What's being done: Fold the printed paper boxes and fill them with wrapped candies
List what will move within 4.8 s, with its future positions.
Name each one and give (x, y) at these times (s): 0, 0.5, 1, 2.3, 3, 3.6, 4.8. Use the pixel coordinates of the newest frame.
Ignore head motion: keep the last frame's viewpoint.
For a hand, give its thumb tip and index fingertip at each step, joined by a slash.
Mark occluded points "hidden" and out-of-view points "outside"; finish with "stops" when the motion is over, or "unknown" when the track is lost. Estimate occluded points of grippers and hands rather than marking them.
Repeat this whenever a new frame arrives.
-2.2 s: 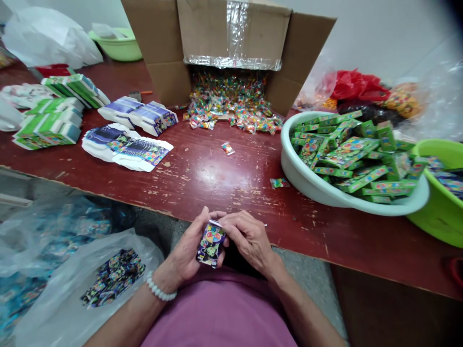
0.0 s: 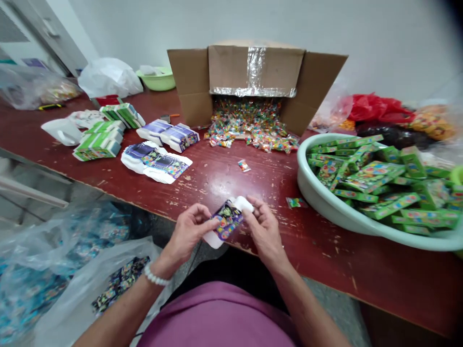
purple printed paper box: (227, 221) (231, 221) (243, 218) (241, 231) (231, 250) (231, 250) (237, 262)
left hand: (220, 217)/(207, 216) (229, 219)/(222, 221) (222, 220)/(220, 205) (241, 232)/(234, 215) (235, 235)/(235, 231) (227, 219)/(244, 227) (236, 248)/(239, 248)
right hand: (243, 211)/(246, 199) (235, 217)/(240, 213) (252, 216)/(255, 219) (246, 223)/(244, 222) (242, 228)/(241, 221) (237, 230)/(237, 232) (278, 206)/(281, 195)

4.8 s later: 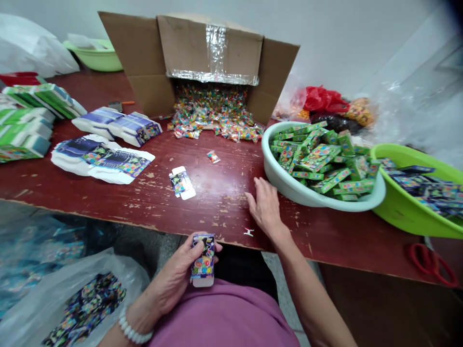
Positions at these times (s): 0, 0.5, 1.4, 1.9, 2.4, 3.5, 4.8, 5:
purple printed paper box: (203, 258) (168, 297) (193, 254) (192, 258) (193, 261) (189, 267) (189, 263) (197, 258)
green wrapped candy packet: hidden (246, 200) (193, 245) hidden hidden hidden hidden hidden
left hand: (206, 244)/(211, 242) (167, 299)/(172, 286) (198, 263)/(203, 245) (190, 229)/(206, 242) (196, 235)/(207, 240) (194, 230)/(208, 234) (195, 237)/(205, 227) (198, 232)/(208, 223)
right hand: (246, 195)/(249, 184) (249, 201)/(242, 196) (205, 236)/(196, 238) (206, 232)/(209, 220) (200, 244)/(203, 234) (197, 250)/(191, 251) (194, 261)/(193, 252) (192, 276)/(195, 232)

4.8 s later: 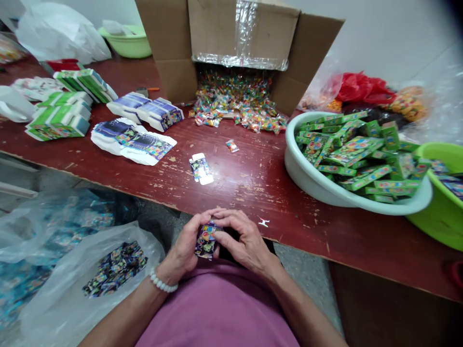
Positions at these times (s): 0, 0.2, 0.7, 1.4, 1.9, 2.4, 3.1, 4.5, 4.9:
purple printed paper box: (207, 240) (214, 237) outside hidden hidden hidden hidden hidden hidden
purple printed paper box: (200, 169) (200, 169) (209, 180) (221, 196) (226, 217) (232, 225) (229, 215) (214, 233) (206, 232)
right hand: (213, 238)/(212, 230) (209, 252)/(214, 213) outside (248, 204)/(246, 193) (231, 215)/(232, 219) (231, 253)/(228, 222) (236, 206)/(238, 197) (222, 210)/(222, 213) (217, 217)/(213, 222)

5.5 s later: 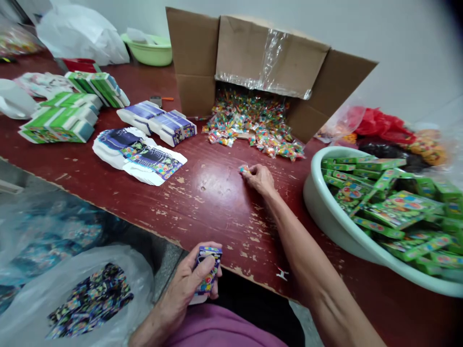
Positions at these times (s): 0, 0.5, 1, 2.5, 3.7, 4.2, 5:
purple printed paper box: (207, 271) (193, 238) (189, 261) (189, 283) (202, 304) (210, 303) (195, 328)
clear packet of colourful candies: (245, 172) (218, 242) (223, 265) (226, 283) (231, 281) hidden hidden
left hand: (214, 254)/(216, 247) (217, 234)/(201, 216) (220, 258)/(201, 240) (209, 275)/(203, 259) (211, 307)/(203, 279) (227, 317)/(221, 291) (199, 277)/(217, 271)
right hand: (243, 172)/(247, 175) (224, 246)/(221, 228) (234, 264)/(231, 254) (237, 287)/(236, 269) (240, 270)/(242, 267) (231, 288)/(226, 293) (219, 305)/(209, 305)

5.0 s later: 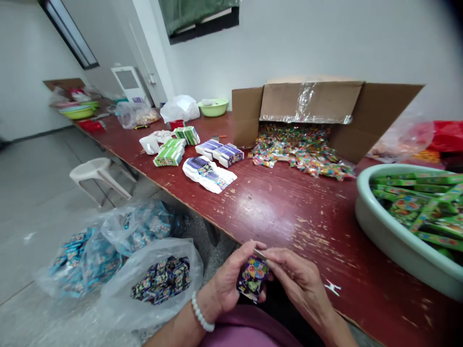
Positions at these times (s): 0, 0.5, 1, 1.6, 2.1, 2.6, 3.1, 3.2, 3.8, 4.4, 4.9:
purple printed paper box: (252, 277) (264, 280) (260, 269) (259, 277) (251, 273) (248, 273) (246, 273) (244, 272) (245, 270) (239, 268) (242, 273)
left hand: (255, 244)/(266, 249) (264, 249)/(277, 258) (267, 248)/(271, 247) (262, 243)/(275, 265) (257, 244)/(269, 255) (253, 243)/(265, 249) (255, 248)/(263, 249) (249, 241)/(263, 250) (250, 242)/(263, 255) (245, 243)/(256, 244) (236, 241)/(249, 252)
right hand: (270, 265)/(262, 262) (265, 262)/(267, 266) (266, 252)/(264, 251) (268, 259)/(269, 264) (264, 257)/(261, 261) (259, 258)/(262, 266) (260, 259)/(258, 266) (259, 260)/(257, 266) (256, 256)/(253, 258) (251, 265)/(244, 254) (242, 285)/(239, 248)

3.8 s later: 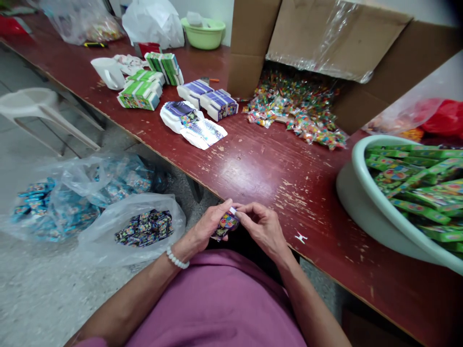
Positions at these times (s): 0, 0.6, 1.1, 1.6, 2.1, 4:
purple printed paper box: (225, 225) (218, 223) (222, 227) (185, 223) (177, 220) (170, 197)
left hand: (233, 200)/(243, 212) (228, 200)/(238, 202) (218, 198)/(230, 209) (187, 213)/(192, 205) (180, 211)/(183, 203) (178, 194)/(169, 187)
right hand: (237, 213)/(234, 214) (231, 221)/(225, 210) (220, 236)/(220, 205) (190, 237)/(185, 200) (179, 237)/(176, 200) (170, 213)/(160, 191)

